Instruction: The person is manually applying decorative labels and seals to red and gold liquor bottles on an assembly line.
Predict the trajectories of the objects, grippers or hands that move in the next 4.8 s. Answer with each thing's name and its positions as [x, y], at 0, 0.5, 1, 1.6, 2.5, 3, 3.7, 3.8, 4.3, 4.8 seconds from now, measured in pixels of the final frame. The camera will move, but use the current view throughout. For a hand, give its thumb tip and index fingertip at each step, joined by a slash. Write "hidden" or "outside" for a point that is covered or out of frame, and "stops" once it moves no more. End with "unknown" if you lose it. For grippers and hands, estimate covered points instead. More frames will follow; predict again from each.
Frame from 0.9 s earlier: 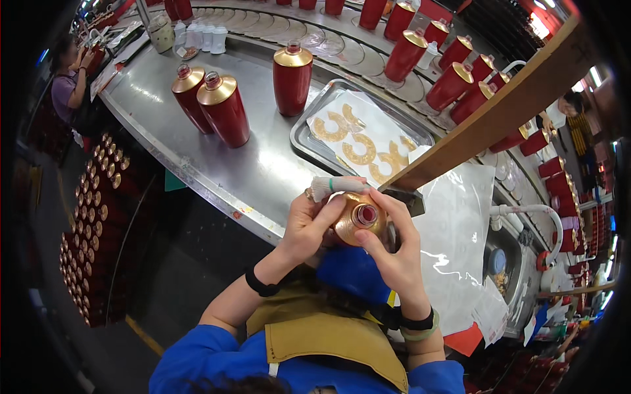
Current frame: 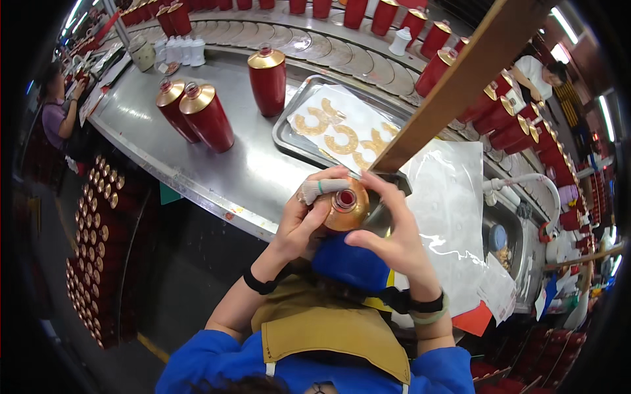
red bottle with gold shoulder: [342, 206] [340, 205] [338, 201] [348, 185] [351, 190] [354, 194] [344, 203] [344, 204] [338, 208] [339, 202]
thin flat scraper: [381, 220] hidden hidden [412, 190] [384, 228] [357, 224] hidden hidden hidden hidden
left hand: [335, 217]/[343, 177] [357, 232]/[339, 181] [356, 218]/[334, 178] [367, 215]/[367, 199] [366, 206]/[334, 185] [367, 212]/[336, 182] [361, 224]/[328, 181] [360, 226]/[330, 182] [357, 232]/[335, 185] [355, 229]/[337, 180]
right hand: [354, 227]/[369, 171] [368, 255]/[356, 245] [367, 255]/[355, 254] [418, 193]/[419, 187] [396, 226]/[388, 226] [365, 235]/[356, 236] [368, 245]/[357, 245] [371, 240]/[360, 239] [368, 247]/[359, 247] [369, 242]/[360, 239]

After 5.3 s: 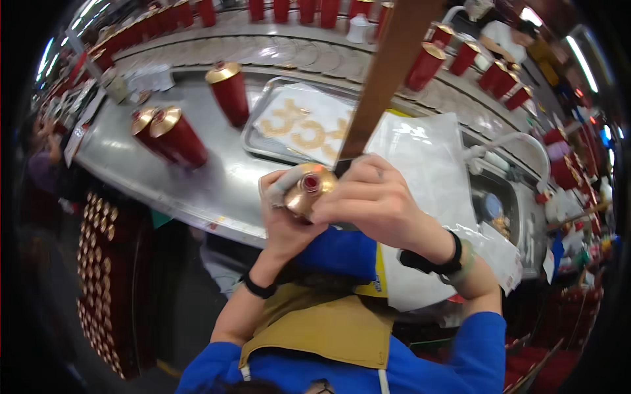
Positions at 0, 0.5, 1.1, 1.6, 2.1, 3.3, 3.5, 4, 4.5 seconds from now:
red bottle with gold shoulder: [309, 192] [283, 192] [277, 182] [256, 169] [293, 200] [301, 218] [298, 204] stops
thin flat scraper: hidden hidden hidden [299, 255] hidden [243, 214] hidden hidden hidden
left hand: [330, 216]/[299, 172] [307, 225]/[275, 182] [302, 214]/[270, 176] [284, 191]/[267, 159] [319, 209]/[276, 183] [327, 236]/[294, 183] [331, 225]/[290, 184] [322, 221]/[286, 184] [318, 229]/[286, 178]
right hand: [338, 225]/[326, 220] [316, 247]/[318, 244] [310, 238]/[311, 233] [289, 228]/[287, 223] [317, 247]/[305, 243] [264, 209]/[250, 205] [305, 229]/[283, 225] [328, 245]/[313, 244] [334, 243]/[325, 244]

